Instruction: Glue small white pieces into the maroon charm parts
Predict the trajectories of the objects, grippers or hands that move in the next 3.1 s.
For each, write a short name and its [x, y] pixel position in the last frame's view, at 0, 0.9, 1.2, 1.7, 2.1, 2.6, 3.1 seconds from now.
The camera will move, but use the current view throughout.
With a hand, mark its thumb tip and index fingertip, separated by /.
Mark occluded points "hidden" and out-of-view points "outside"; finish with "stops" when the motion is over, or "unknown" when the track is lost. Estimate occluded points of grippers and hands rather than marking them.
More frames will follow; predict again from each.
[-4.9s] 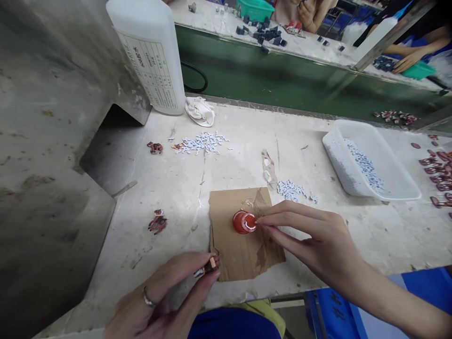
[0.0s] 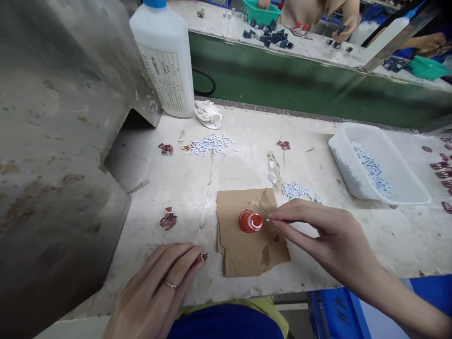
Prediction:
maroon charm part: [202, 257] hidden hidden hidden [253, 261] [292, 151] [290, 153]
small white piece: [268, 219] [265, 251] [257, 261] [262, 258] [265, 256] hidden hidden
right hand: [278, 221]/[269, 223] [273, 251]/[267, 257] [265, 262]/[260, 265] unknown

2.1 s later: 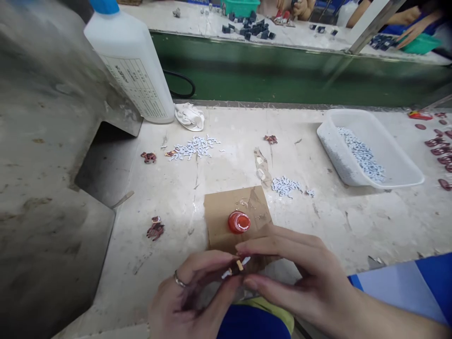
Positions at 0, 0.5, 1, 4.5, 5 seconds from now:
maroon charm part: [237, 266] [278, 145] stops
right hand: [246, 283]/[235, 257] [277, 141]/[278, 143] [310, 200]/[295, 195] [294, 209]/[287, 210] [301, 216]/[297, 215]

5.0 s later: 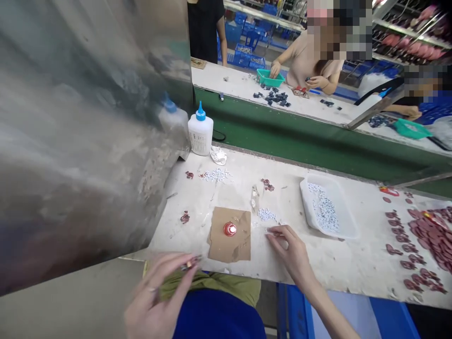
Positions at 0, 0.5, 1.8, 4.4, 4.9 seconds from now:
maroon charm part: [189, 264] [212, 243] [215, 243] hidden hidden
left hand: [195, 267]/[198, 257] [210, 248]/[218, 239] [216, 247]/[220, 241] unknown
right hand: [270, 233]/[270, 233] [270, 230]/[267, 231] [243, 232]/[237, 233] [290, 216]/[288, 216] [284, 235]/[282, 234]

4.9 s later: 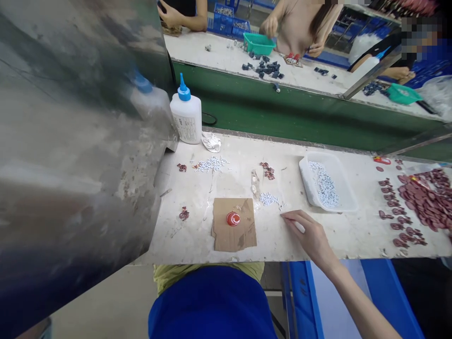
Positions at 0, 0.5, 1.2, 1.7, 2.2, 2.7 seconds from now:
maroon charm part: hidden [197, 280] [216, 231] [215, 232] [219, 234] [225, 235]
small white piece: hidden hidden hidden [240, 219] [240, 221] [232, 233]
right hand: [287, 218]/[283, 217] [282, 216]/[281, 218] [278, 218]/[277, 219] [246, 221]/[240, 220] [244, 224]/[239, 225] [237, 235]/[233, 236]

